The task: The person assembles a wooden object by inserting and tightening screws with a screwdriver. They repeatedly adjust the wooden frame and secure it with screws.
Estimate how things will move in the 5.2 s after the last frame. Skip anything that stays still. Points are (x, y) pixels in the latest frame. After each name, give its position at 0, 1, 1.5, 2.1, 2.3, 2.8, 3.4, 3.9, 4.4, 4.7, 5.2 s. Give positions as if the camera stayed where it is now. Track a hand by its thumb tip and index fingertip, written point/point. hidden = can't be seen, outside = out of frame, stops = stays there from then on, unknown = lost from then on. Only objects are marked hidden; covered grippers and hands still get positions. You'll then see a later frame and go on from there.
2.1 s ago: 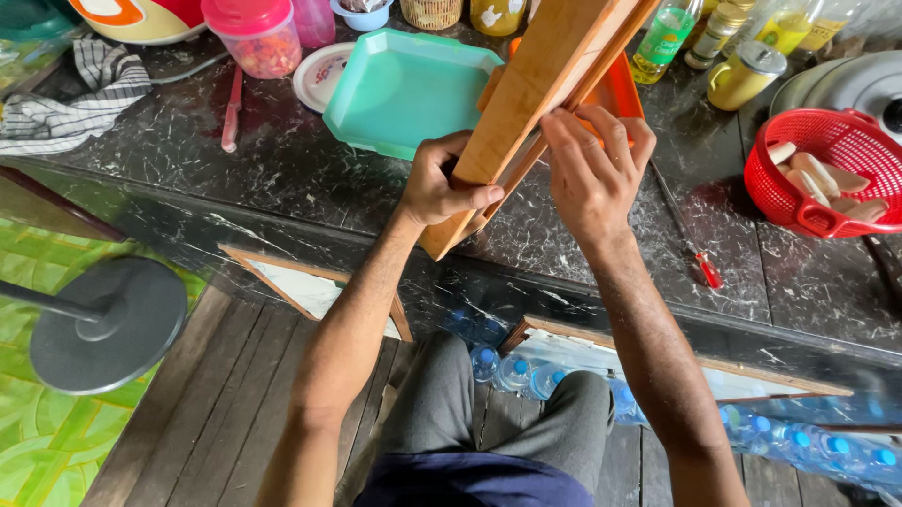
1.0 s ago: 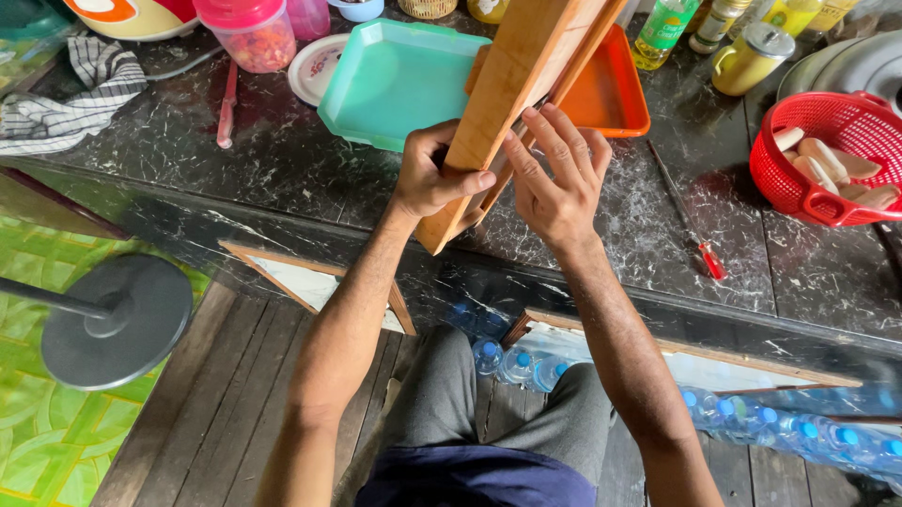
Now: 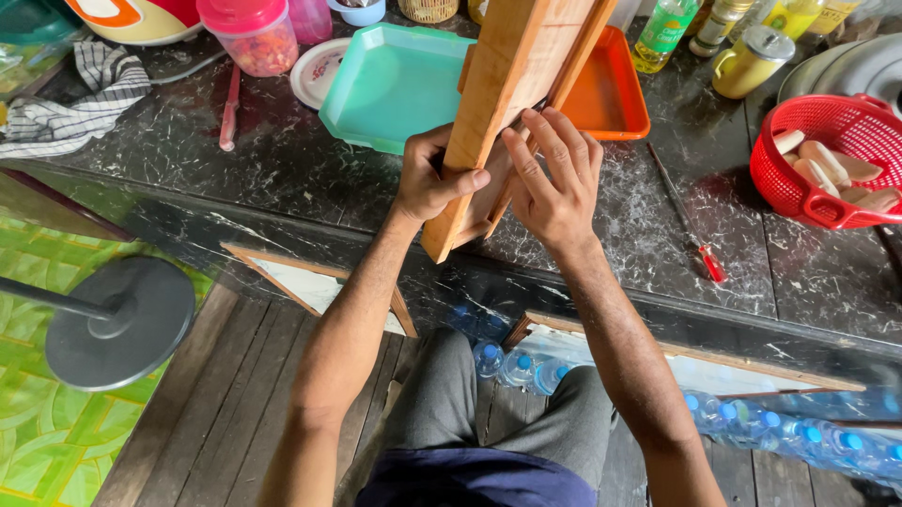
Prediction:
wooden slicer frame: (513, 87) (523, 88) (525, 90) (521, 98) (518, 96) (514, 100) (517, 97) (520, 98) (542, 101) (601, 135) (592, 182)
long red-handled screwdriver: (686, 218) (686, 218) (686, 218) (686, 218) (686, 218) (686, 218) (686, 218) (686, 218) (686, 218) (686, 218) (685, 245)
left hand: (479, 177)/(487, 137) (490, 180)/(493, 133) (496, 183)/(498, 144) (494, 186)/(500, 137) (492, 190)/(499, 133) (494, 191)/(500, 137) (499, 194)/(501, 132) (499, 195)/(509, 141) (527, 185)/(524, 135) (547, 209)/(544, 162) (544, 244)/(557, 196)
right hand: (527, 159)/(510, 130) (538, 158)/(528, 122) (542, 156)/(534, 125) (540, 157)/(534, 128) (540, 165)/(534, 129) (539, 165)/(530, 127) (536, 168)/(531, 125) (537, 168)/(537, 123) (551, 167)/(566, 116) (642, 197)/(659, 156) (686, 256)/(703, 238)

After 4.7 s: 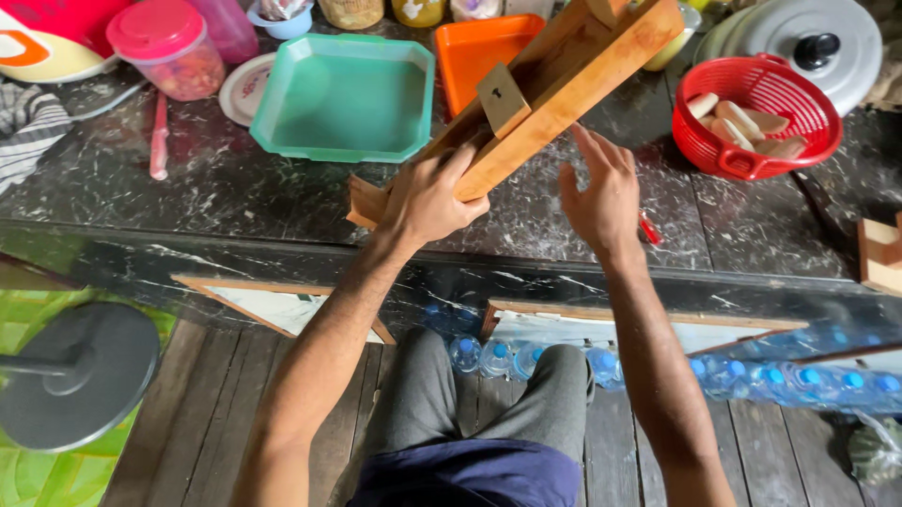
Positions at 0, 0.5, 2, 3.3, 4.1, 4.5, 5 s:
wooden slicer frame: (521, 113) (525, 160) (469, 104) (550, 103) (466, 133) (439, 130) (386, 148)
long red-handled screwdriver: (645, 225) (615, 205) (565, 195) (646, 107) (558, 101) (504, 98) (519, 143)
left hand: (484, 192)/(473, 145) (491, 226)/(495, 178) (472, 165)/(466, 131) (542, 210)/(522, 156) (457, 186)/(448, 150) (429, 176)/(412, 161) (371, 185)/(346, 157)
right hand: (570, 167)/(578, 126) (622, 217)/(635, 198) (590, 243)/(586, 212) (555, 142)/(586, 166) (499, 158)/(534, 169) (468, 148)/(470, 135) (545, 195)/(534, 201)

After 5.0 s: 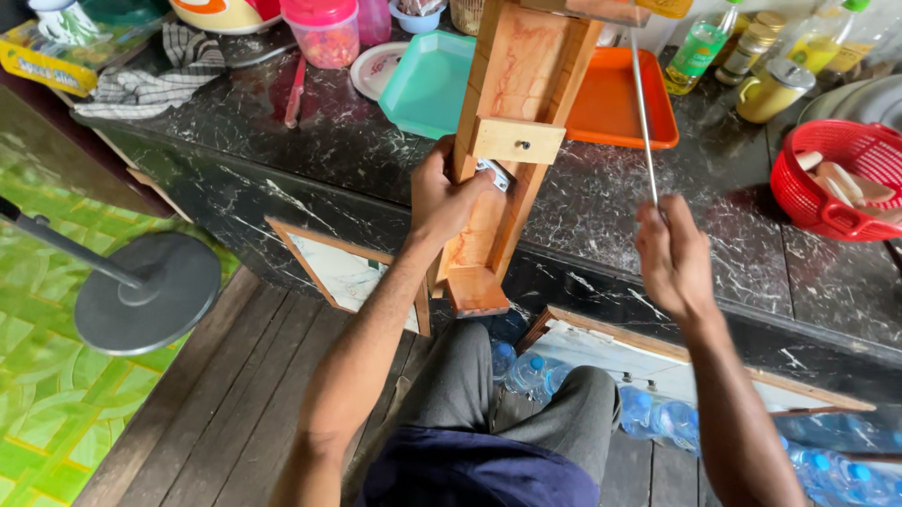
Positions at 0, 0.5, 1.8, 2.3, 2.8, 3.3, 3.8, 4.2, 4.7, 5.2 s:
long red-handled screwdriver: (648, 155) (576, 199) (579, 194) (577, 195) (577, 195) (577, 204) (587, 174) (585, 166) (573, 174) (592, 173)
left hand: (491, 171)/(475, 142) (476, 158)/(465, 125) (481, 168)/(476, 134) (482, 169)/(479, 134) (486, 170)/(481, 134) (483, 172)/(480, 139) (484, 169)/(475, 140) (479, 170)/(470, 142) (481, 169)/(474, 138) (486, 171)/(478, 142)
right hand: (654, 213)/(640, 218) (631, 236)/(608, 209) (628, 220)/(606, 199) (634, 221)/(604, 206) (643, 222)/(605, 202) (627, 232)/(608, 220) (648, 179)/(630, 164) (641, 176)/(629, 153) (660, 186)/(597, 180) (659, 183)/(622, 177)

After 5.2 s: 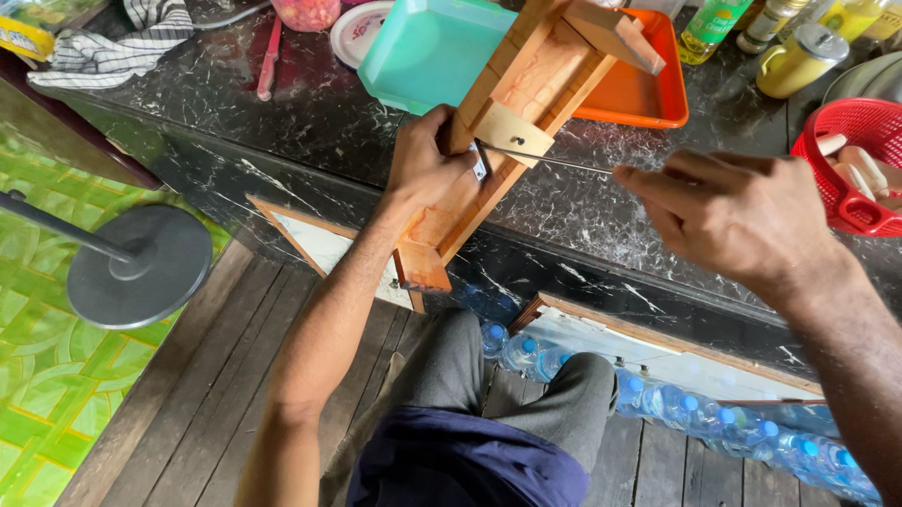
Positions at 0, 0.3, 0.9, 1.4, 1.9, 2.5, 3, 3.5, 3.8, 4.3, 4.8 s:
wooden slicer frame: (510, 127) (511, 131) (513, 137) (512, 141) (513, 141) (518, 143) (519, 143) (518, 143) (516, 146) stops
long red-handled screwdriver: (584, 168) (580, 171) (581, 179) (581, 186) (580, 191) (582, 193) (583, 195) (582, 198) (578, 193) (579, 181) (567, 185)
left hand: (473, 155)/(466, 122) (474, 157)/(465, 127) (474, 161)/(467, 126) (479, 161)/(473, 127) (479, 163)/(475, 127) (481, 163)/(477, 127) (482, 164)/(478, 130) (482, 165)/(478, 130) (480, 166)/(478, 131) (472, 157)/(471, 124) (486, 167)/(477, 135)
right hand: (657, 184)/(616, 174) (643, 186)/(616, 179) (652, 205)/(612, 185) (660, 207)/(616, 195) (657, 220)/(615, 203) (658, 221)/(620, 208) (660, 224)/(616, 208) (658, 230)/(616, 210) (642, 225)/(613, 198) (645, 202)/(628, 188) (648, 217)/(604, 187)

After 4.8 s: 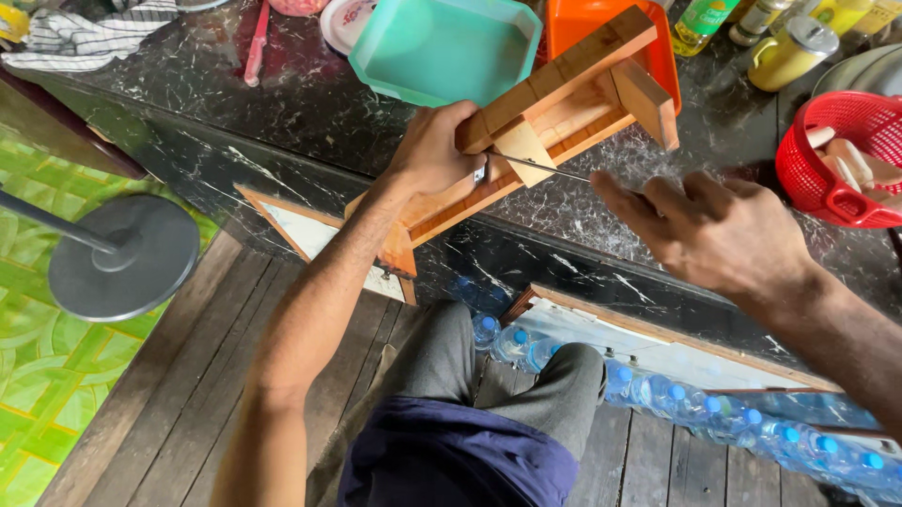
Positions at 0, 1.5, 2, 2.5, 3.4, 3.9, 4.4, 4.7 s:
wooden slicer frame: (513, 138) (493, 149) stops
long red-handled screwdriver: (572, 176) (556, 197) (551, 193) (553, 194) (548, 205) (545, 205) (543, 198) (538, 204)
left hand: (488, 158)/(479, 125) (478, 153)/(497, 118) (469, 152)/(486, 118) stops
right hand: (653, 207)/(610, 178) (593, 244)/(580, 216) (587, 240)/(574, 211) (585, 227)/(576, 215) (583, 244)/(576, 224) (569, 241)/(566, 220) (575, 235)/(565, 211) (562, 249)/(553, 224)

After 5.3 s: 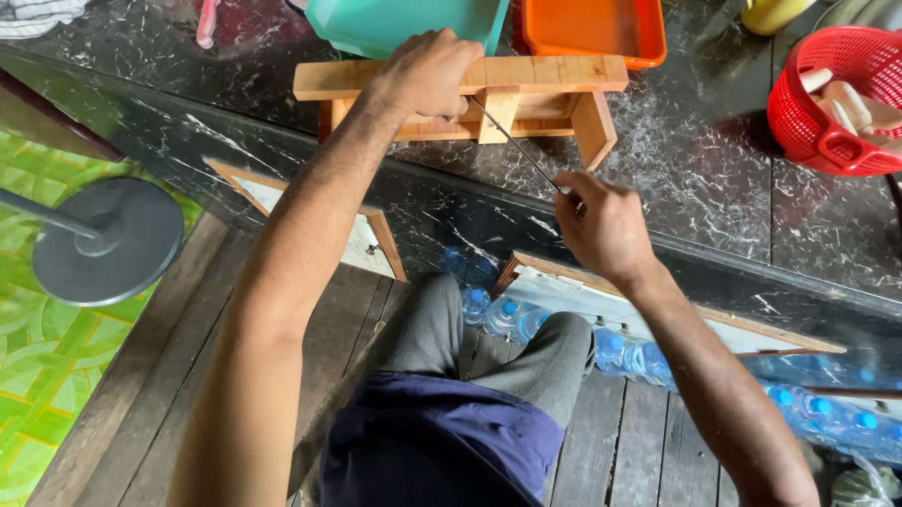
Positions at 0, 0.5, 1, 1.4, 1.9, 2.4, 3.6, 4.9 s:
left hand: (451, 101)/(468, 65) (456, 101)/(456, 44) (457, 101)/(459, 39) (450, 91)/(457, 46) (442, 85)/(455, 43) (444, 91)/(455, 54) (444, 88)/(454, 54) (440, 90)/(461, 50)
right hand: (558, 191)/(553, 177) (569, 203)/(563, 182) (563, 203)/(565, 190) (569, 200)/(551, 166) (550, 196)/(541, 189) (555, 201)/(535, 165) (553, 196)/(548, 165) (535, 189)/(531, 175)

